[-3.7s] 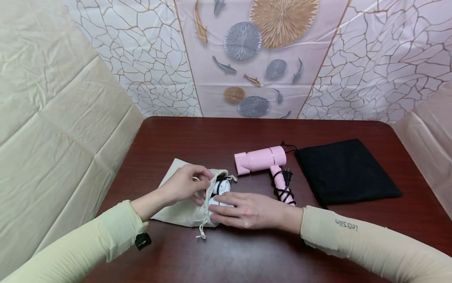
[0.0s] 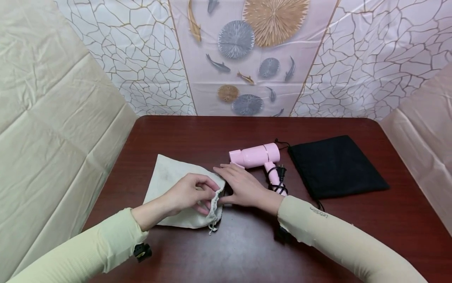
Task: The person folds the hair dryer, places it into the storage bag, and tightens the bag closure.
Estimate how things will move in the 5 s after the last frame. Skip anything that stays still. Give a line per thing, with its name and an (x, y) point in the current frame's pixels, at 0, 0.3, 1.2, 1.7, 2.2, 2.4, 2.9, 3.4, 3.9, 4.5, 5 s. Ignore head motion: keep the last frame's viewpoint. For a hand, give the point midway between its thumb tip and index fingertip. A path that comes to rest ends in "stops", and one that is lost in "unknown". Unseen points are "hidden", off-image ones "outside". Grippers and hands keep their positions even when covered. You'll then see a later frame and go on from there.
cream drawstring bag: (182, 193) (180, 192) (180, 191) (187, 171) (191, 164) (191, 165) (192, 166) (192, 166) (191, 159) stops
left hand: (221, 194) (217, 196) (216, 217) (199, 203) (184, 196) (181, 200) (176, 206) (173, 203) (161, 178) (136, 167) (126, 164)
right hand: (220, 184) (219, 183) (227, 172) (233, 173) (227, 182) (227, 185) (232, 186) (234, 181) (238, 167) (255, 162) (266, 167)

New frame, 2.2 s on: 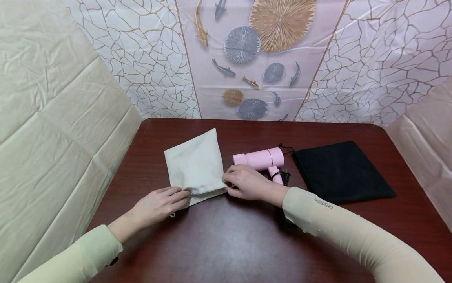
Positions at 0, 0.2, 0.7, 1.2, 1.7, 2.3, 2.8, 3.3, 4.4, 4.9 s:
left hand: (188, 199) (185, 202) (180, 209) (177, 205) (165, 180) (141, 169) (131, 166) (155, 163) (171, 154) (180, 152)
right hand: (231, 185) (231, 189) (235, 190) (238, 185) (242, 171) (259, 166) (271, 172) (254, 175) (219, 186) (242, 182)

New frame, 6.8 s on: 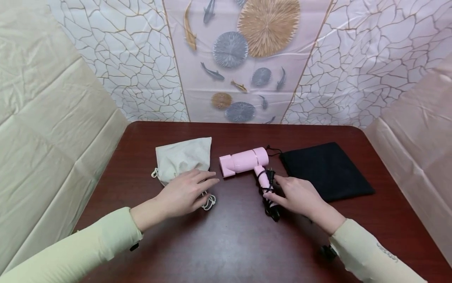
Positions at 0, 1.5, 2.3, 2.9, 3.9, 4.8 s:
pink hair dryer: (251, 164) (248, 162) (248, 167) (246, 180) (234, 198) (241, 201)
left hand: (219, 187) (219, 192) (220, 193) (219, 192) (220, 203) (239, 209)
right hand: (274, 188) (279, 172) (280, 168) (279, 172) (260, 179) (276, 183)

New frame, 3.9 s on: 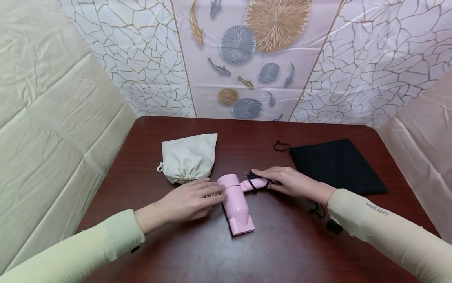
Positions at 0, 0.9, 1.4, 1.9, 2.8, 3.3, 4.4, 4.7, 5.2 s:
pink hair dryer: (236, 197) (240, 199) (245, 198) (255, 200) (260, 200) (260, 200) (247, 195) (240, 195) (238, 195)
left hand: (223, 201) (243, 208) (248, 208) (260, 210) (267, 213) (268, 213) (255, 206) (247, 206) (245, 206)
right hand: (265, 178) (281, 183) (288, 183) (291, 185) (290, 184) (290, 184) (275, 163) (264, 159) (257, 160)

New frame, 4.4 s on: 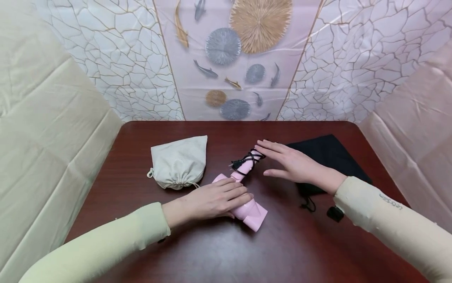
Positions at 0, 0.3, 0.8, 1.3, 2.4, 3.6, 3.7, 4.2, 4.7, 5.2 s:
pink hair dryer: (239, 195) (232, 195) (231, 196) (230, 188) (231, 176) (230, 173) (230, 173) (232, 171) (237, 175) (241, 178)
left hand: (247, 205) (240, 205) (238, 205) (237, 198) (236, 184) (235, 180) (235, 180) (237, 178) (243, 181) (248, 183)
right hand: (265, 161) (254, 159) (248, 160) (246, 154) (252, 151) (251, 156) (250, 158) (249, 160) (275, 154) (293, 163)

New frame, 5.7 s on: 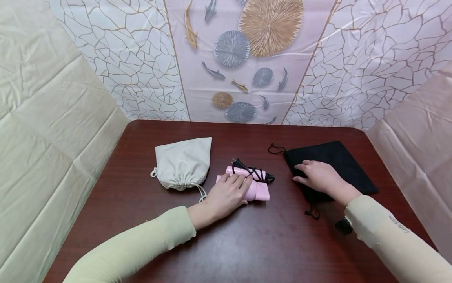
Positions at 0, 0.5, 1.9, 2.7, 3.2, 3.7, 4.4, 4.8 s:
pink hair dryer: (247, 183) (247, 183) (242, 185) (247, 191) (247, 189) (257, 190) (261, 185) (262, 184)
black drawstring bag: (331, 171) (329, 170) (304, 169) (305, 171) (304, 170) (304, 171) (297, 173) (295, 180)
left hand: (254, 189) (254, 188) (240, 191) (243, 203) (243, 198) (252, 200) (261, 193) (263, 191)
right hand: (298, 173) (301, 171) (303, 167) (300, 170) (297, 169) (292, 167) (291, 170) (285, 170)

